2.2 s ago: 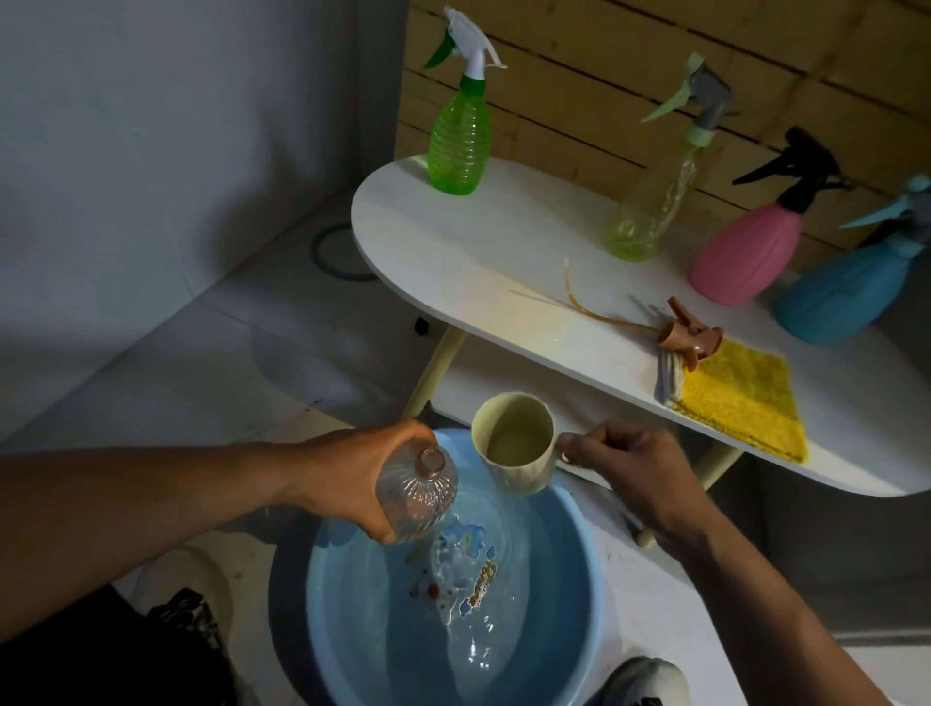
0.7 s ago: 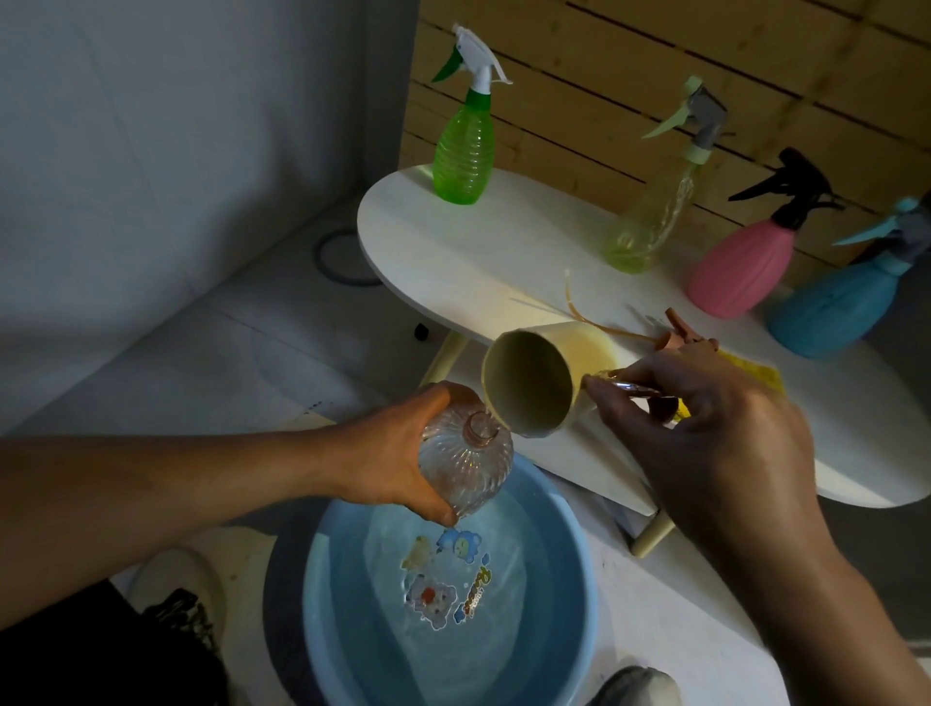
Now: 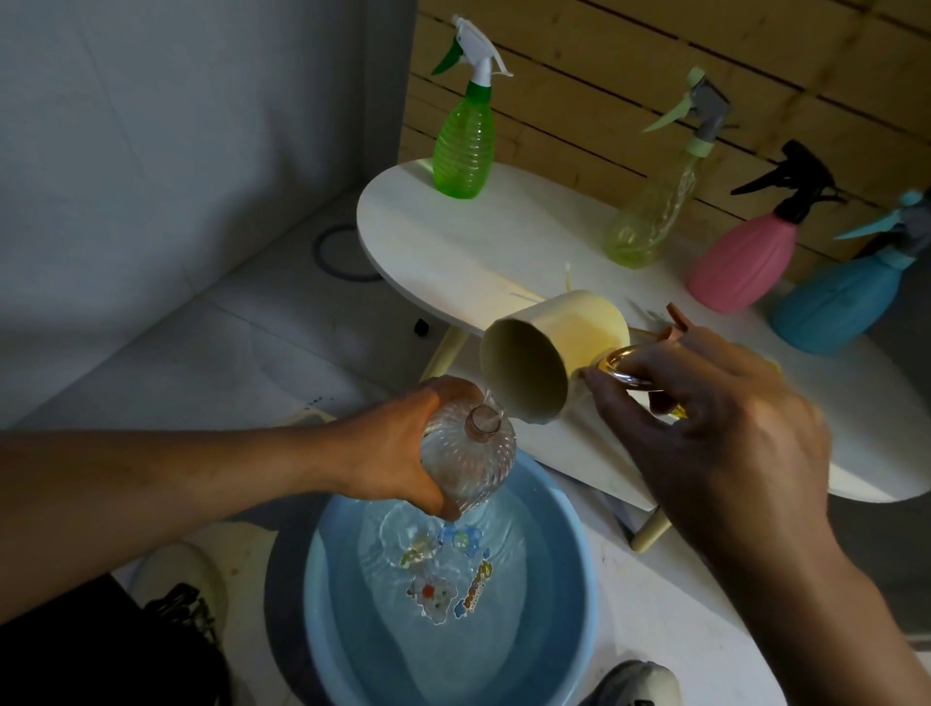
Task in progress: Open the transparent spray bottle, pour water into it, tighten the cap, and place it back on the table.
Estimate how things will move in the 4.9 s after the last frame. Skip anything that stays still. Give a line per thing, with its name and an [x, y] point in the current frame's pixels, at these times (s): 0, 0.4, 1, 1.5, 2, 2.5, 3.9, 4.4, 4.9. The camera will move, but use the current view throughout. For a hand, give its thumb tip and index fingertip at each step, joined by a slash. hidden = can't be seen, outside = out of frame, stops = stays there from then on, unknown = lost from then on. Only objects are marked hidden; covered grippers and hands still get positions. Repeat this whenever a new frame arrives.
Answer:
transparent ribbed bottle: [468, 451] [471, 447] [472, 442] [450, 449] [431, 474] [429, 463] [447, 466] stops
cream mug with ring handle: [551, 354] [549, 344] [542, 335] [534, 384] [505, 509] [504, 543] [522, 394] stops
left hand: [459, 517]/[484, 396] [465, 513]/[490, 398] [468, 508]/[488, 397] [442, 511]/[467, 399] [425, 535]/[451, 421] [426, 523]/[444, 411] [448, 532]/[466, 410] stops
right hand: [603, 367]/[617, 379] [604, 368]/[617, 375] [600, 380]/[617, 392] [586, 386]/[597, 403] [530, 515]/[535, 542] [517, 568]/[519, 561] [579, 393]/[594, 418] [569, 391]/[584, 407] [569, 387]/[582, 398]

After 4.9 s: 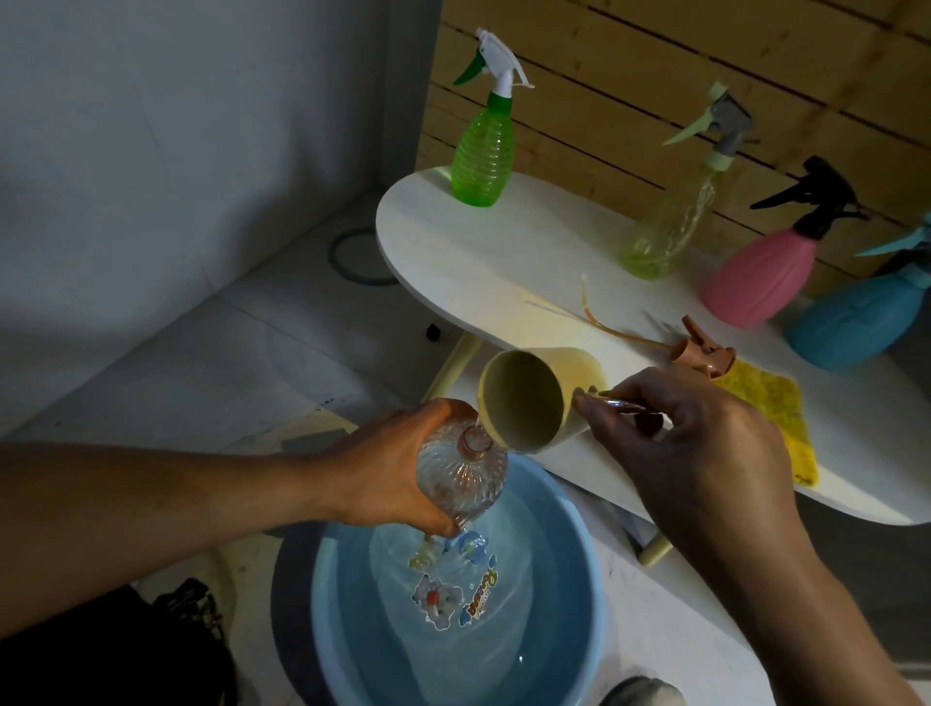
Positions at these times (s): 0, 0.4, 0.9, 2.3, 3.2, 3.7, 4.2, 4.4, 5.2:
transparent ribbed bottle: [463, 469] [465, 468] [466, 467] [473, 455] [446, 466] [435, 472] [430, 476] [430, 481] [457, 467]
cream mug with ring handle: [540, 397] [543, 387] [545, 378] [537, 355] [512, 544] [500, 561] [506, 483] [525, 451] [522, 390]
left hand: [461, 536]/[478, 415] [459, 536]/[478, 417] [464, 536]/[482, 413] [476, 513]/[489, 402] [444, 526]/[463, 412] [434, 530]/[453, 419] [426, 540]/[448, 429] [426, 546]/[449, 433] [458, 529]/[473, 416]
right hand: [586, 398]/[598, 409] [587, 392]/[602, 402] [592, 391]/[608, 402] [598, 396]/[610, 403] [527, 555]/[531, 562] [510, 574]/[514, 583] [553, 478]/[557, 505] [579, 449]/[582, 478] [581, 411]/[577, 402]

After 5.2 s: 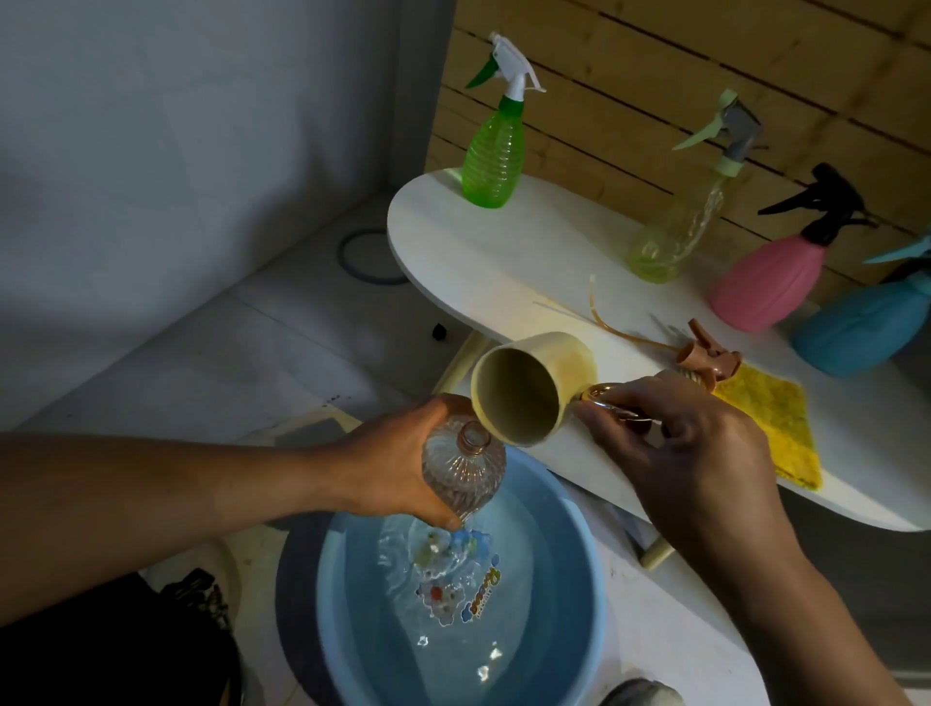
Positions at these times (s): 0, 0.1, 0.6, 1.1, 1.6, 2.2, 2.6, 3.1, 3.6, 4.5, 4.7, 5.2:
transparent ribbed bottle: [464, 463] [465, 464] [465, 462] [466, 461] [469, 455] [473, 450] [479, 394] [460, 383] [444, 367] [483, 345] [479, 351] [481, 353]
copper-brown spray head with tube: [708, 357] [708, 357] [708, 357] [708, 357] [708, 357] [708, 357] [708, 357] [708, 357] [708, 357] [711, 376] [709, 374] [729, 165]
cream mug with ring handle: [531, 387] [530, 387] [529, 379] [533, 368] [530, 353] [554, 323] [548, 217] [444, 219] [435, 217] stops
left hand: [463, 524]/[480, 413] [464, 528]/[481, 410] [465, 525]/[484, 405] [468, 525]/[488, 406] [474, 517]/[487, 405] [475, 515]/[491, 398] [480, 458]/[491, 336] [454, 445]/[467, 324] [446, 428]/[456, 312] [485, 408]/[491, 297] [483, 412]/[489, 303] [486, 417]/[491, 303]
right hand: [589, 408]/[585, 400] [586, 408]/[582, 400] [580, 401]/[585, 400] [588, 400]/[593, 398] [591, 401]/[598, 394] [619, 366]/[616, 366] [629, 229]/[602, 253] [491, 223]/[483, 249] [479, 204]/[495, 229] [681, 330]/[694, 373] [670, 330]/[695, 357] [661, 192]/[778, 118]

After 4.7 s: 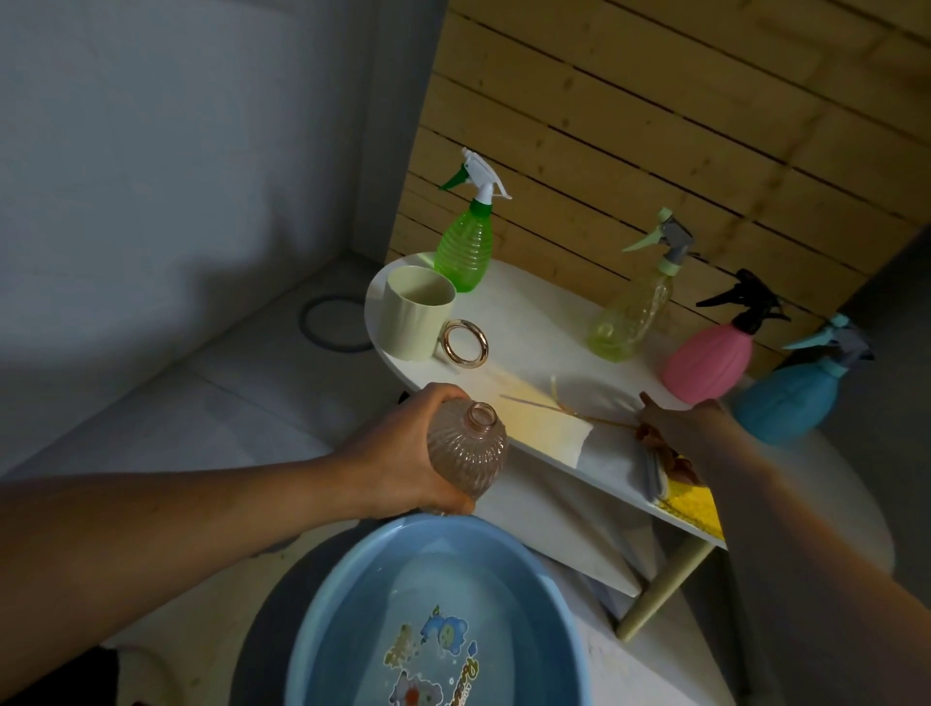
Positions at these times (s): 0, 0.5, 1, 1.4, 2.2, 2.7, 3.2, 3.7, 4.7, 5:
transparent ribbed bottle: [467, 447] [468, 448] [472, 450] [482, 447] [575, 408] [582, 412] [598, 405] [590, 406] stops
copper-brown spray head with tube: [672, 454] [686, 298] [710, 285] [614, 349] [628, 334] [638, 325] [647, 323] [661, 336] stops
left hand: [474, 511]/[475, 400] [478, 517]/[476, 398] [479, 516]/[481, 407] [494, 509]/[493, 401] [581, 452]/[606, 363] [581, 444]/[605, 368] [640, 330]/[610, 252] [638, 323]/[647, 319] stops
right hand: [635, 412]/[656, 434] [630, 312]/[716, 257] [644, 296]/[766, 208] [561, 379]/[636, 272] [603, 370]/[623, 292] [611, 361]/[612, 305] [610, 360]/[630, 299] [625, 357]/[614, 337] [603, 355]/[615, 347] [618, 353]/[612, 337]

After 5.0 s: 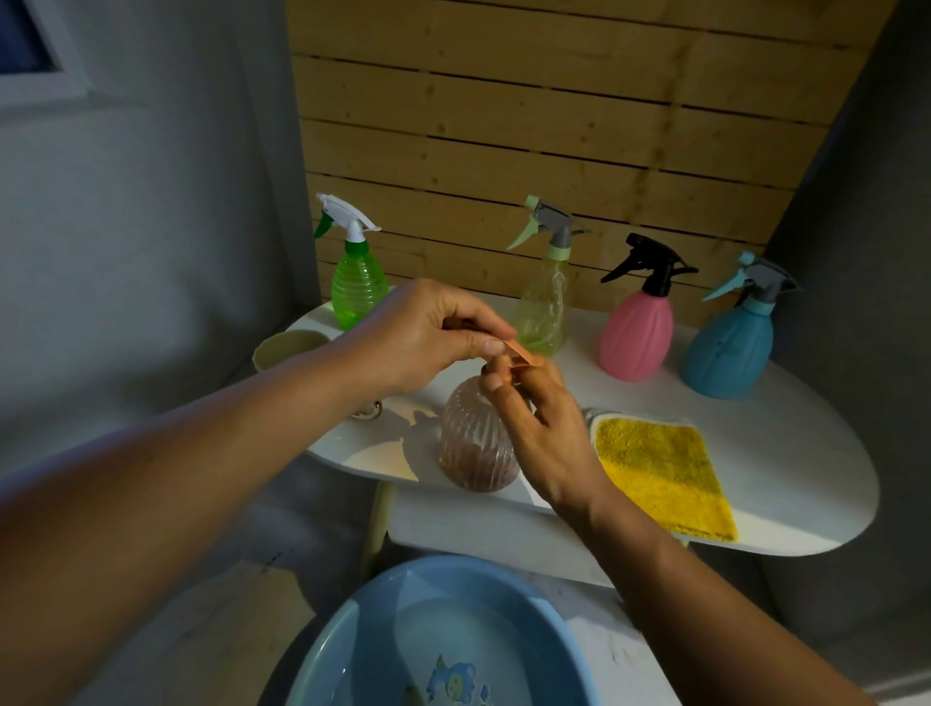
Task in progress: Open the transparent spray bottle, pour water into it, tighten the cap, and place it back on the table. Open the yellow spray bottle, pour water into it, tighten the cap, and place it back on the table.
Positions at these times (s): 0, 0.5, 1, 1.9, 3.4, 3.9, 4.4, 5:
transparent ribbed bottle: [482, 434] [482, 434] [482, 434] [482, 434] [456, 304] [451, 315] [453, 319] [452, 311]
copper-brown spray head with tube: [509, 358] [510, 362] [507, 359] [493, 348] [450, 228] [443, 240] stops
translucent yellow bottle: [543, 307] [543, 307] [543, 307] [543, 307] [543, 307] [543, 307] [539, 309] [516, 344]
left hand: [495, 345]/[507, 335] [496, 349]/[511, 338] [493, 348]/[509, 338] [520, 396]/[466, 265] [472, 319]/[450, 281] [476, 329]/[453, 297] [466, 328]/[417, 295] [526, 366]/[475, 267]
right hand: [490, 373]/[481, 357] [477, 381]/[493, 362] [472, 375]/[496, 355] [484, 380]/[483, 366] [451, 231]/[454, 221] [444, 244]/[446, 236] [529, 226]/[549, 222] [525, 237]/[532, 224]

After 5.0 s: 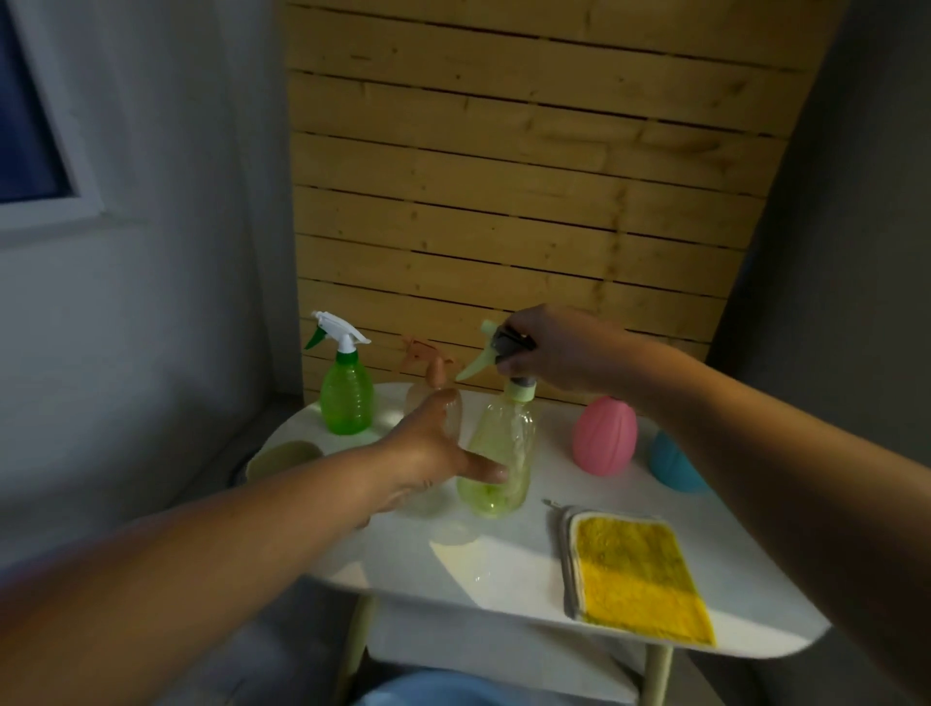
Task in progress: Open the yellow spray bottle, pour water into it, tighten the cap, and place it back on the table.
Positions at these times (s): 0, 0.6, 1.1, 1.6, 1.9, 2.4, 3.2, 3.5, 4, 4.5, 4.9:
cream mug with ring handle: [284, 464] [284, 464] [284, 464] [284, 464] [284, 464] [284, 464] [284, 464] [284, 464] [284, 464] [284, 464] [312, 491]
translucent yellow bottle: [498, 457] [438, 627] outside outside [417, 693] [422, 676] [388, 674] [390, 677] [390, 673] [386, 667] outside
grey and pale green spray head: [508, 349] [450, 517] [431, 661] [465, 587] [474, 589] [481, 549] [577, 515] [570, 519] [542, 521] [535, 535] [535, 535]
left hand: [508, 480]/[458, 381] [493, 661]/[462, 543] outside/[430, 658] outside/[452, 625] outside/[439, 613] outside/[439, 602] outside/[397, 614] outside/[397, 614] outside/[398, 610] outside/[390, 605] outside/[355, 667]
right hand: [502, 366]/[508, 352] [415, 571]/[470, 537] outside/[420, 652] [432, 646]/[468, 640] [443, 645]/[472, 623] [454, 610]/[481, 599] [561, 516]/[563, 520] [557, 516]/[572, 522] [548, 502]/[584, 496] [368, 488]/[377, 497] [348, 506]/[353, 531]

